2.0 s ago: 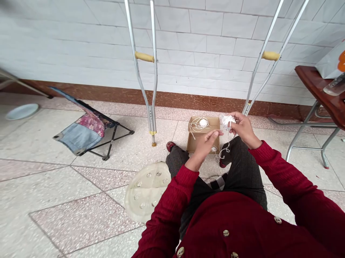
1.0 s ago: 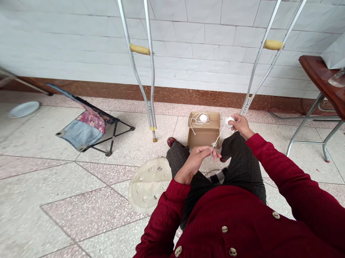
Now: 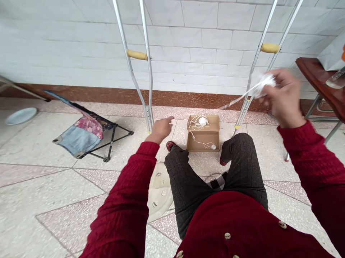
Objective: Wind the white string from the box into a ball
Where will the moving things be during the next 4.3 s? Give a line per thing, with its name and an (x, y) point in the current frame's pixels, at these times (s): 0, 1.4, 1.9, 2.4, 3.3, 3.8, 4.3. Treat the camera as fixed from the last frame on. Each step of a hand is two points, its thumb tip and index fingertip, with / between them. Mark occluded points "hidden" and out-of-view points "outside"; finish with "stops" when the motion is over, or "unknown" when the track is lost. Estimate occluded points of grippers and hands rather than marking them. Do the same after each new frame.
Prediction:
large ball of white string: (264, 85) (215, 155) (214, 133) (215, 142) (215, 143) (216, 146) (216, 142)
left hand: (173, 124)/(175, 121) (206, 139)/(205, 145) (213, 152)/(213, 160) (212, 146)/(210, 153) (211, 158)/(208, 166) (216, 150)/(214, 157) (214, 159)/(213, 168)
right hand: (262, 90)/(262, 80) (215, 155)/(213, 152) (214, 135)/(213, 132) (216, 141)/(216, 136) (217, 146)/(211, 140) (216, 148)/(219, 146) (217, 145)/(218, 138)

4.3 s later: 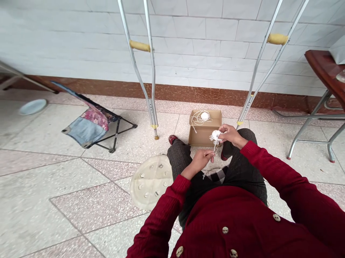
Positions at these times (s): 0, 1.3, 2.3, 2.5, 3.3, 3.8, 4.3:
large ball of white string: (216, 135) (215, 159) (239, 118) (230, 117) (243, 103) (257, 104) (223, 112)
left hand: (214, 152)/(212, 161) (208, 141)/(208, 146) (184, 133)/(186, 133) (196, 126)/(197, 122) (212, 160)/(210, 167) (177, 137)/(179, 138) (230, 128)/(231, 122)
right hand: (217, 138)/(218, 132) (218, 159)/(213, 151) (236, 119)/(239, 115) (230, 119)/(230, 114) (242, 103)/(245, 102) (255, 105)/(257, 100) (224, 113)/(222, 107)

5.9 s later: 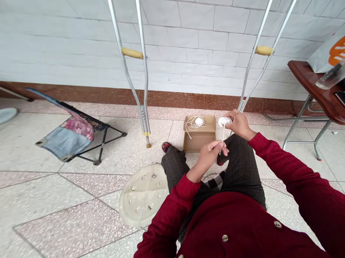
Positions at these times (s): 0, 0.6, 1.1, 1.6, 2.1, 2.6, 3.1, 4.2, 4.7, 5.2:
large ball of white string: (224, 123) (217, 156) (216, 133) (215, 151) (213, 138) (217, 138) (222, 131) (218, 129) (217, 132) (222, 127)
left hand: (224, 142)/(227, 150) (208, 142)/(209, 146) (216, 153)/(216, 160) (212, 145)/(209, 148) (216, 148)/(218, 153) (221, 150)/(223, 155) (213, 158)/(215, 166) (218, 140)/(219, 143) (213, 144)/(215, 152) (203, 157)/(204, 164)
right hand: (226, 124)/(224, 118) (220, 160)/(215, 153) (216, 136)/(216, 130) (217, 156)/(216, 150) (214, 142)/(215, 135) (218, 143)/(216, 137) (222, 133)/(221, 127) (219, 131)/(216, 126) (217, 134)/(215, 129) (222, 130)/(221, 125)

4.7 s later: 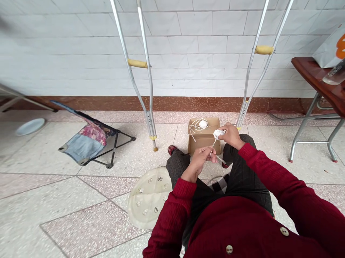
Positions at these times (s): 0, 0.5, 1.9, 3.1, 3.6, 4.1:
large ball of white string: (219, 134) (223, 129) (221, 130) (214, 137) (221, 148) (233, 123)
left hand: (214, 147)/(216, 155) (205, 160)/(205, 167) (220, 149)/(222, 153) (213, 147)/(214, 149) (218, 172)/(220, 178) (199, 171)/(202, 181)
right hand: (219, 137)/(217, 131) (223, 132)/(223, 127) (221, 132)/(219, 128) (215, 140)/(212, 132) (220, 151)/(221, 145) (233, 124)/(235, 121)

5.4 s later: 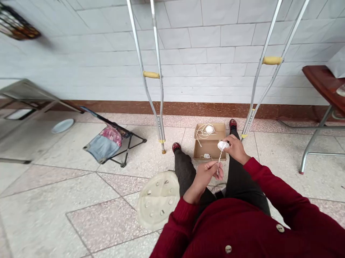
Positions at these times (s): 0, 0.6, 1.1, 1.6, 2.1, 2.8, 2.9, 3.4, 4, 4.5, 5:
large ball of white string: (223, 145) (215, 173) (222, 150) (218, 183) (220, 168) (221, 141) (224, 138) (221, 137) (216, 175) (217, 159) (219, 155)
left hand: (222, 163)/(224, 169) (209, 168)/(208, 177) (220, 172)/(221, 183) (207, 167)/(209, 171) (201, 163)/(206, 161) (203, 160)/(206, 163) (210, 160)/(214, 167) (208, 165)/(212, 174) (209, 164)/(213, 167) (210, 169)/(211, 176) (220, 171)/(219, 181)
right hand: (225, 147)/(223, 143) (218, 175)/(214, 168) (221, 153)/(223, 149) (217, 190)/(215, 180) (220, 172)/(219, 164) (223, 142)/(219, 135) (224, 140)/(221, 133) (221, 139)/(221, 134) (219, 180)/(216, 170) (219, 164)/(217, 158) (220, 158)/(219, 152)

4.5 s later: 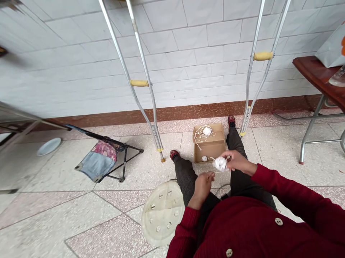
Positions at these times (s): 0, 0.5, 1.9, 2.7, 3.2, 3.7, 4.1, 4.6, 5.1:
large ball of white string: (220, 164) (221, 158) (221, 167) (222, 186) (220, 167) (219, 170) (223, 176) (225, 183) (226, 167)
left hand: (214, 174)/(216, 182) (224, 176)/(225, 186) (218, 170)/(217, 177) (215, 175)/(215, 181) (218, 175)/(220, 179) (220, 179)/(222, 188) (222, 184)/(222, 193) (224, 192)/(226, 199) (196, 171)/(196, 167)
right hand: (223, 169)/(220, 162) (223, 162)/(221, 155) (225, 170)/(221, 162) (225, 191)/(219, 177) (222, 171)/(217, 164) (222, 175)/(215, 166) (225, 181)/(218, 173) (226, 191)/(218, 179) (225, 175)/(221, 164)

